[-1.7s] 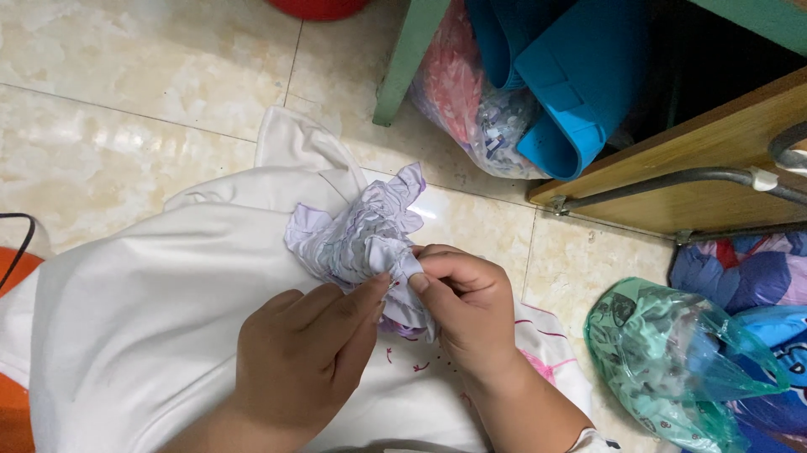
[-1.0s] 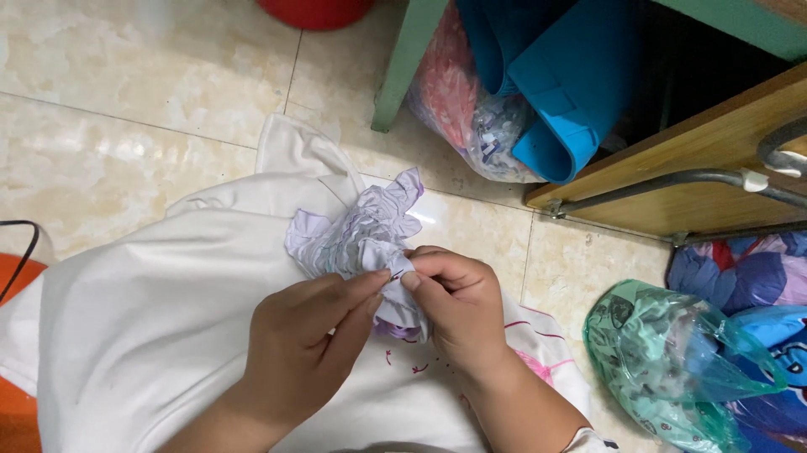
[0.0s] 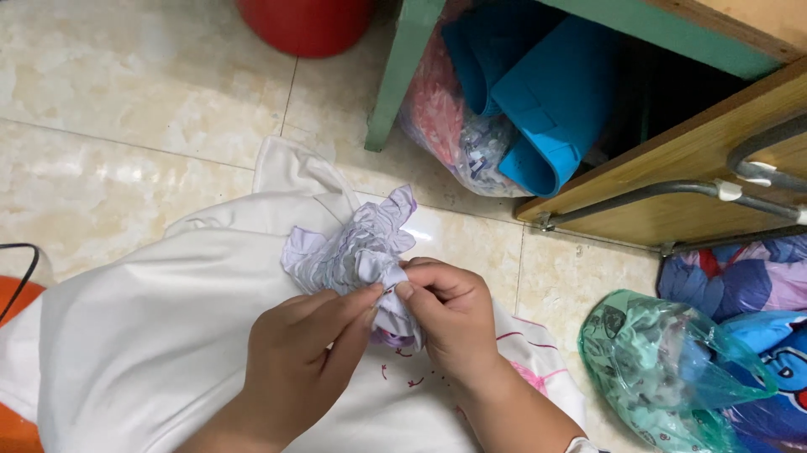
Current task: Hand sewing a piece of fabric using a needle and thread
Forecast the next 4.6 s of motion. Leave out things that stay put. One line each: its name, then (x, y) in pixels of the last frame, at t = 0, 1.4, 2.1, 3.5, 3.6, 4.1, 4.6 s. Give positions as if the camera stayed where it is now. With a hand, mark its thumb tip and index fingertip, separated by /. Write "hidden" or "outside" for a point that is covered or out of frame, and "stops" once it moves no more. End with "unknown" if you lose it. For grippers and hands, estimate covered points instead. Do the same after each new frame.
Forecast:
cream-handled seam ripper: (377, 299) (325, 295) (329, 286) (374, 292) (374, 291) (353, 296) (373, 291)
left hand: (364, 312)/(380, 292) (352, 291)/(349, 299) (354, 278)/(349, 294) (358, 309)/(370, 284) (357, 307)/(370, 283) (349, 303)/(363, 281) (361, 302)/(372, 281)
right hand: (399, 286)/(391, 288) (373, 299)/(368, 298) (368, 289)/(366, 290) (399, 283)/(386, 276) (398, 283)/(386, 277) (395, 284)/(382, 277) (401, 281)/(388, 272)

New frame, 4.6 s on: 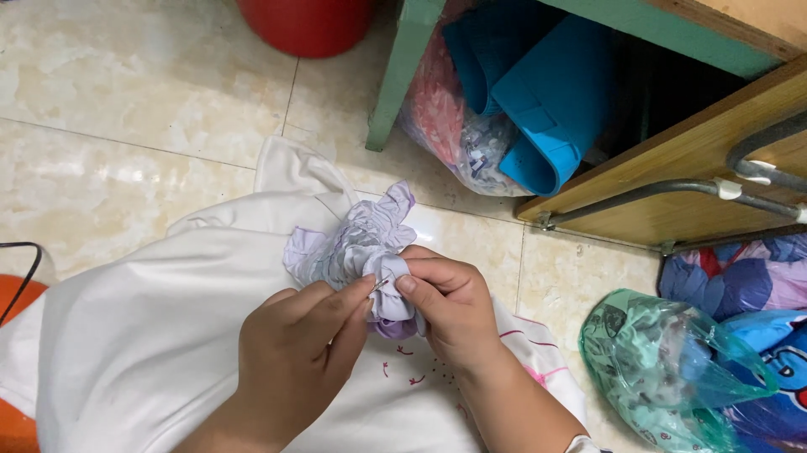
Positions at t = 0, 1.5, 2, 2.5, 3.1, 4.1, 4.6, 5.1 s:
cream-handled seam ripper: (373, 291) (369, 291) (372, 288) (371, 286) (347, 295) (374, 285) stops
right hand: (401, 280)/(388, 271) (397, 278)/(383, 275) (394, 279)/(385, 273) (391, 279)/(383, 276) (379, 289)/(367, 290) (398, 279)/(387, 273) stops

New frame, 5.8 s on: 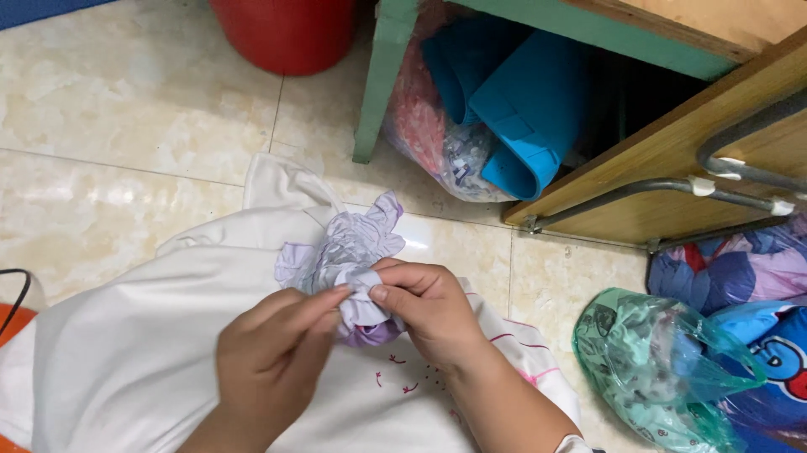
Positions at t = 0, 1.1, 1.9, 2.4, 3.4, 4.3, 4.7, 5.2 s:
cream-handled seam ripper: (340, 305) (362, 294) (363, 296) (362, 293) (362, 294) (361, 292) (356, 300) (363, 296)
left hand: (332, 311)/(345, 289) (350, 308)/(362, 289) stops
right hand: (372, 292)/(360, 286) (379, 284)/(370, 281) (390, 278)/(382, 271) (388, 280)/(379, 272) (387, 278)/(378, 270) (376, 285)/(369, 284) (382, 274)/(375, 278) (390, 277)/(380, 275)

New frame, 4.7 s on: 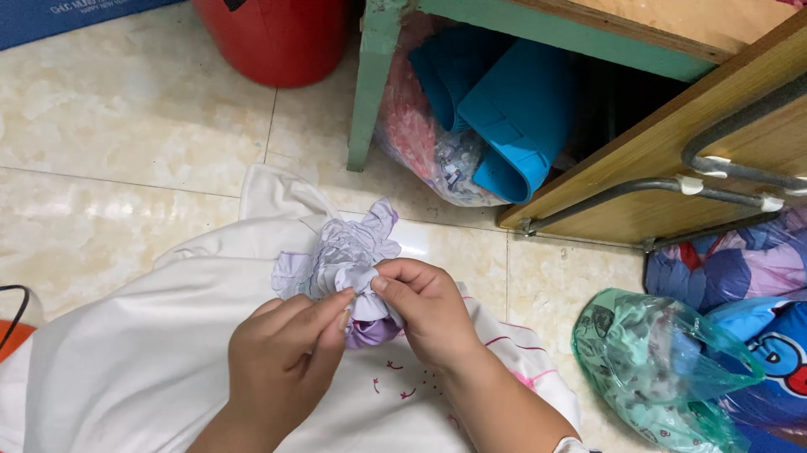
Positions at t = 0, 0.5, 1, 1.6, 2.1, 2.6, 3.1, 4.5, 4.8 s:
cream-handled seam ripper: (349, 306) (356, 302) (355, 301) (319, 306) (320, 317) (318, 322) (315, 321) (358, 300) (357, 298)
left hand: (340, 313)/(350, 295) (344, 314)/(354, 298) (343, 314)/(351, 297) (316, 316)/(322, 294) (344, 314)/(347, 312) (344, 315)/(341, 329) (337, 314)/(340, 323) (346, 309)/(353, 292) (347, 309)/(352, 293)
right hand: (376, 280)/(369, 285) (383, 283)/(374, 282) (383, 284)/(374, 280) (370, 291)/(365, 292) (360, 306)/(359, 304) (363, 320)/(360, 321) (355, 319)/(357, 322) (372, 289)/(371, 289) (377, 286)/(371, 287)

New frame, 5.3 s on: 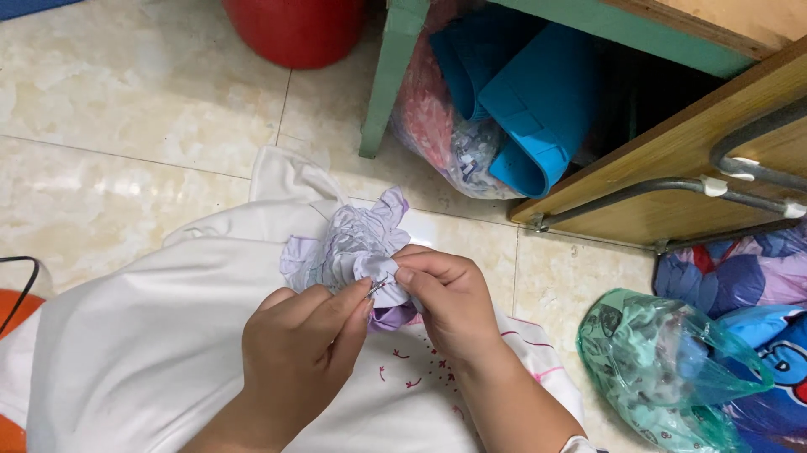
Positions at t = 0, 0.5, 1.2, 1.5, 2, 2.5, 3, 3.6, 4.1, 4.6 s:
cream-handled seam ripper: (373, 289) (371, 288) (368, 289) (368, 286) (351, 289) (335, 296) (328, 305) (324, 294) (327, 288) (324, 297)
left hand: (362, 302)/(365, 287) (361, 300)/(364, 284) (357, 299)/(365, 284) (357, 295)/(362, 281) (340, 296)/(346, 279) (362, 297)/(362, 292) (361, 297)/(351, 306) (357, 298)/(347, 304) (354, 295)/(344, 303) (353, 292)/(350, 270)
right hand: (398, 273)/(387, 274) (395, 274)/(385, 275) (393, 270)/(382, 273) (394, 270)/(385, 271) (381, 282)/(371, 284) (375, 291)/(368, 293) (368, 293)/(371, 299) (364, 294)/(375, 302) (365, 313)/(371, 320) (392, 279)/(385, 279)

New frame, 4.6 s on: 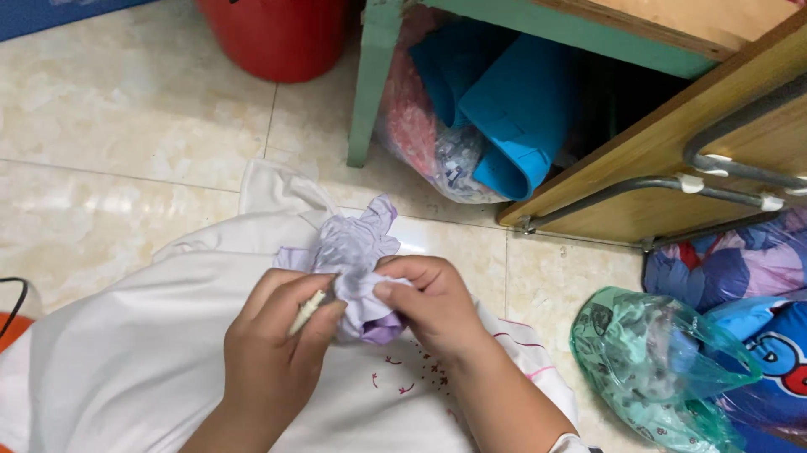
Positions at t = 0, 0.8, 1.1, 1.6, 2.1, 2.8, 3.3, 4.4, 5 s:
cream-handled seam ripper: (308, 311) (347, 301) (347, 302) (249, 283) (349, 303) (346, 304) (344, 305) (344, 305) (350, 302)
left hand: (336, 304)/(333, 283) (341, 315)/(347, 289) (337, 314)/(347, 291) (257, 292)/(265, 269) (338, 316)/(348, 294) stops

